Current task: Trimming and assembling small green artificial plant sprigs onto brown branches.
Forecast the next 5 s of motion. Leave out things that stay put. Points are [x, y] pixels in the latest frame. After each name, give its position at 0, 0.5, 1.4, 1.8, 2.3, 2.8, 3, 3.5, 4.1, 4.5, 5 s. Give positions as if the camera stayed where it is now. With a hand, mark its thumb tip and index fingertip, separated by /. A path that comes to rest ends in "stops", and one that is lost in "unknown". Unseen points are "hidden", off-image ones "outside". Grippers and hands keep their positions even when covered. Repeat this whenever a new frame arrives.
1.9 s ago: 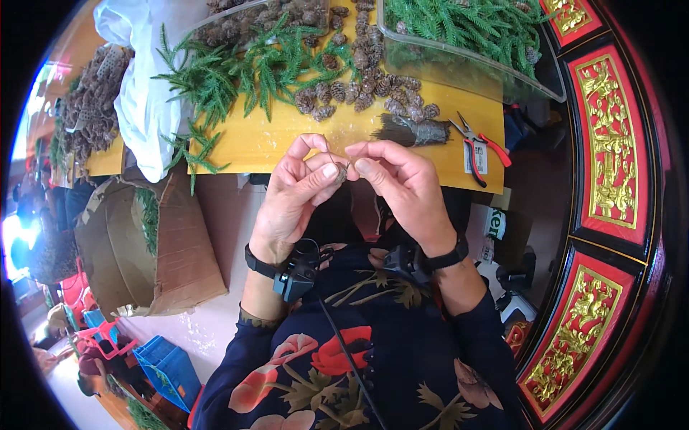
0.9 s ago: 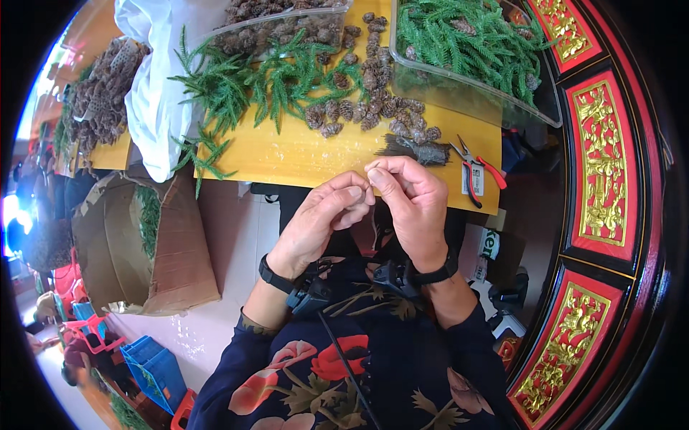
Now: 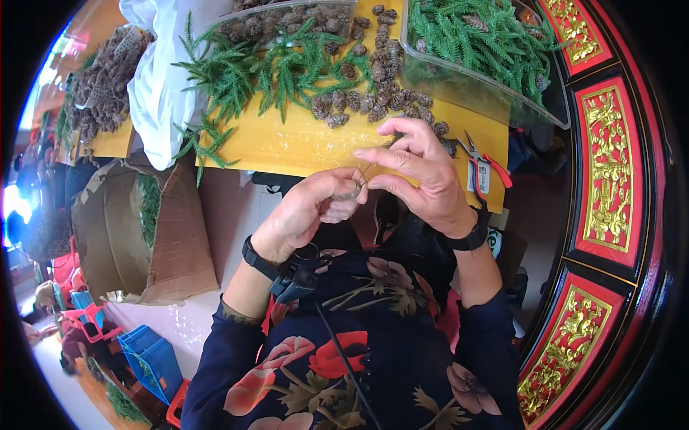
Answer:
small brown pine cone with wire: [347, 193] [346, 190] [369, 185] [381, 175] [373, 174] [385, 179] [391, 167] [382, 172] [356, 189] [311, 204] [297, 178]
green artificial fir sprig: [208, 145] [208, 145] [208, 145] [208, 145] [208, 145] [208, 145] [208, 145] [208, 145] [208, 145] [215, 143] [285, 117]
left hand: [350, 184]/[358, 199] [349, 181]/[360, 193] [369, 184]/[378, 191] [382, 184]/[380, 170] [376, 178]/[386, 181] [391, 184]/[390, 182] [396, 175]/[389, 166] [390, 178]/[382, 147] [221, 142]/[210, 133] [175, 155]/[166, 157] [225, 129]/[220, 118]
right hand: [372, 179]/[364, 157] [366, 188]/[362, 175] [385, 185]/[385, 172] [395, 176]/[399, 165] [400, 181]/[399, 158] [410, 177]/[407, 163] [404, 167]/[406, 153] [400, 162]/[390, 156] [377, 173]/[369, 170] [328, 184]/[316, 181] [315, 153]/[308, 151]

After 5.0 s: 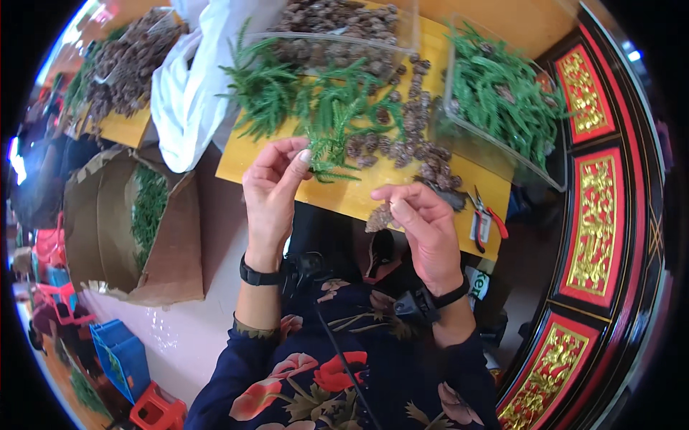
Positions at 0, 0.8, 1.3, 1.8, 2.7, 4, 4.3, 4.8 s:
small brown pine cone with wire: [379, 218] [393, 217] [430, 224] [459, 224] hidden [379, 400] [322, 429] hidden
green artificial fir sprig: [328, 148] [356, 162] [385, 191] [393, 204] [420, 224] [384, 300] [357, 329] [318, 331]
left hand: [308, 156]/[303, 143] [353, 178]/[357, 162] [390, 182]/[392, 155] [411, 204]/[407, 199] [407, 180]/[405, 173] [350, 369]/[348, 359] [317, 412]/[315, 404] [281, 407]/[284, 397]
right hand: [398, 201]/[391, 198] [408, 203]/[407, 200] [434, 215]/[438, 213] [467, 219]/[468, 215] [455, 290]/[452, 290] [391, 404]/[389, 402] outside [300, 417]/[302, 419]

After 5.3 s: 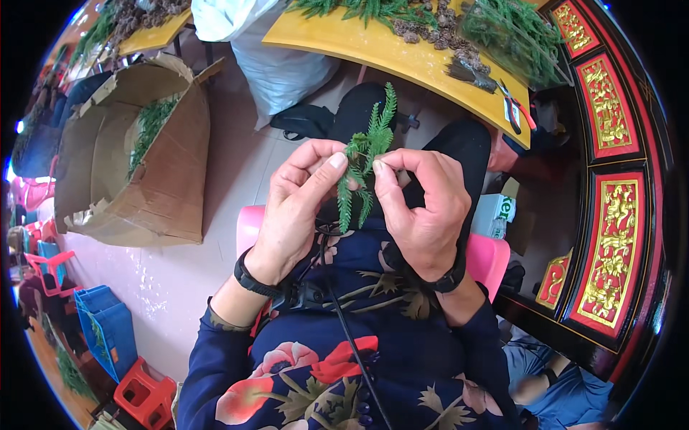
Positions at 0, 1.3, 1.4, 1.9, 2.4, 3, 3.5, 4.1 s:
small brown pine cone with wire: hidden [368, 195] [367, 196] [365, 176] [367, 176] [374, 187] [340, 222] [328, 210]
green artificial fir sprig: [367, 150] [351, 169] [347, 174] [368, 146] [366, 141] [378, 170] [359, 205] [338, 200]
left hand: [338, 160]/[348, 153] [327, 163]/[339, 162] [325, 168]/[340, 166] [354, 175]/[353, 156] [353, 166]/[348, 149] [365, 168]/[366, 155] [347, 191]/[355, 185] [337, 194]/[341, 193]
right hand: [384, 170]/[390, 167] [364, 201]/[371, 193] [356, 198]/[360, 191] [370, 184]/[387, 180] [400, 167]/[428, 143] [400, 155]/[392, 149] [374, 171]/[356, 163] [348, 191]/[350, 182]

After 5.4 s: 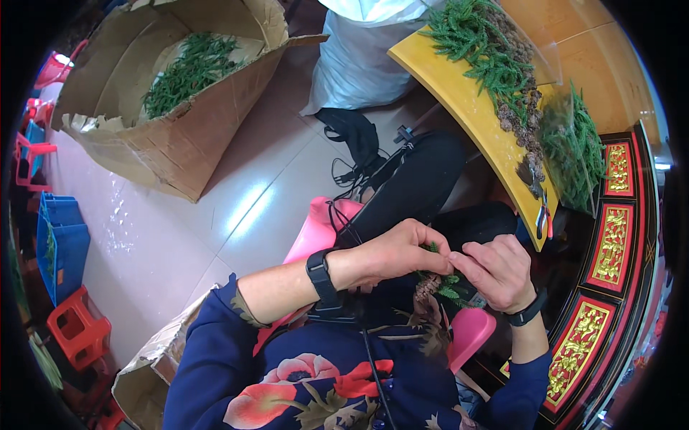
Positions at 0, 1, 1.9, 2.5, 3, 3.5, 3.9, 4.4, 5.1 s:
small brown pine cone with wire: [426, 288] [564, 166] [568, 168] [568, 166] [568, 164] [555, 165] [554, 167] hidden hidden
green artificial fir sprig: [441, 275] [569, 164] [573, 174] [571, 163] [573, 163] [560, 164] [560, 166] [557, 161] [556, 160]
red and black needle-nose pliers: [544, 212] [544, 212] [544, 212] [544, 212] [543, 206] [540, 205] [509, 208] [499, 199] [496, 196]
left hand: [450, 270]/[445, 273] [563, 161]/[562, 160] [567, 165]/[567, 164] [571, 156]/[570, 154] [573, 155]/[571, 156] [558, 156]/[558, 156] [558, 159]/[558, 159] [556, 156]/[555, 153] [553, 154]/[553, 149]
right hand: [465, 272]/[457, 253] [576, 162]/[580, 153] [577, 170]/[580, 166] [572, 171]/[570, 169] [563, 199]/[576, 196] [563, 199]/[570, 199] [565, 191]/[568, 188] [559, 186]/[561, 185] [556, 184]/[556, 185]

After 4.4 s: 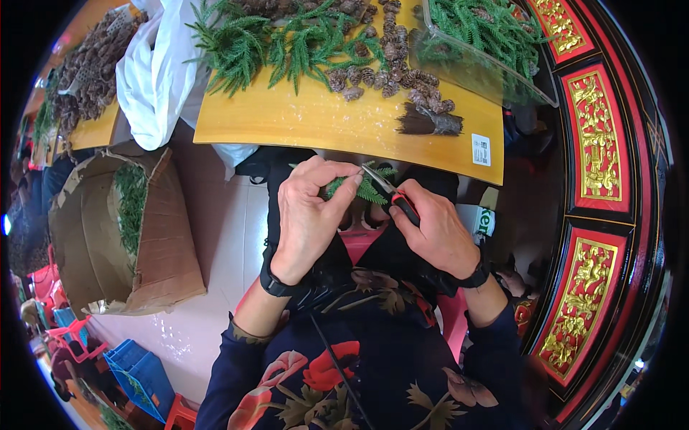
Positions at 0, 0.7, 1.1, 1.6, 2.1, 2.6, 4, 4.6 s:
small brown pine cone with wire: hidden hidden [348, 207] [337, 201] [329, 197] [322, 194] [334, 210] hidden
green artificial fir sprig: [363, 186] [364, 181] [367, 191] [354, 195] [346, 188] [339, 190] [352, 193] [352, 193]
red and black needle-nose pliers: [393, 193] [389, 191] [394, 192] [389, 183] [384, 183] [361, 168] [388, 191] [385, 194]
left hand: [356, 181]/[354, 174] [352, 179]/[348, 169] [354, 181]/[358, 177] [345, 175]/[349, 173] [344, 182]/[342, 177] [328, 170]/[327, 166] [347, 185]/[343, 180] [349, 189]/[341, 177]
right hand: [395, 211]/[404, 200] [390, 209]/[399, 201] [397, 207]/[406, 194] [390, 199]/[402, 186] [386, 203]/[397, 187] [395, 174]/[390, 151] [403, 218]/[388, 203] [387, 218]/[393, 203]

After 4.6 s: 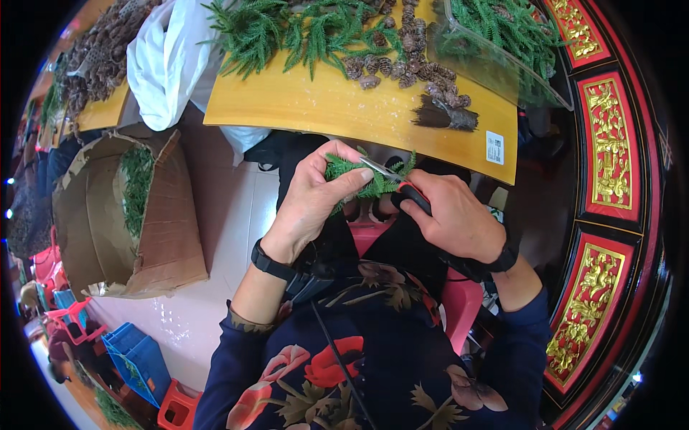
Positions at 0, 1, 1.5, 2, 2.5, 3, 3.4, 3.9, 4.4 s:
green artificial fir sprig: [368, 180] [366, 161] [539, 6] [530, 29] stops
red and black needle-nose pliers: [402, 184] [398, 171] [571, 72] [527, 123] [503, 130] stops
small brown pine cone: [369, 82] [369, 82] [369, 82] [369, 82] [369, 82] [369, 82] [371, 79] [347, 89] [349, 131]
left hand: [368, 174]/[360, 161] [387, 168]/[371, 137] [377, 161]/[338, 114] [382, 163]/[357, 127] [382, 167]/[362, 133] [376, 145]/[360, 121] [405, 84]/[406, 64] [380, 81]/[377, 68] [361, 118]/[358, 104]
right hand: [405, 207]/[412, 192] [425, 195]/[431, 179] [577, 68]/[575, 70] [537, 130]/[545, 126] [505, 130]/[523, 122] [448, 118]/[450, 116] [462, 113]/[462, 113] [456, 110]/[456, 111] [442, 109]/[445, 110]

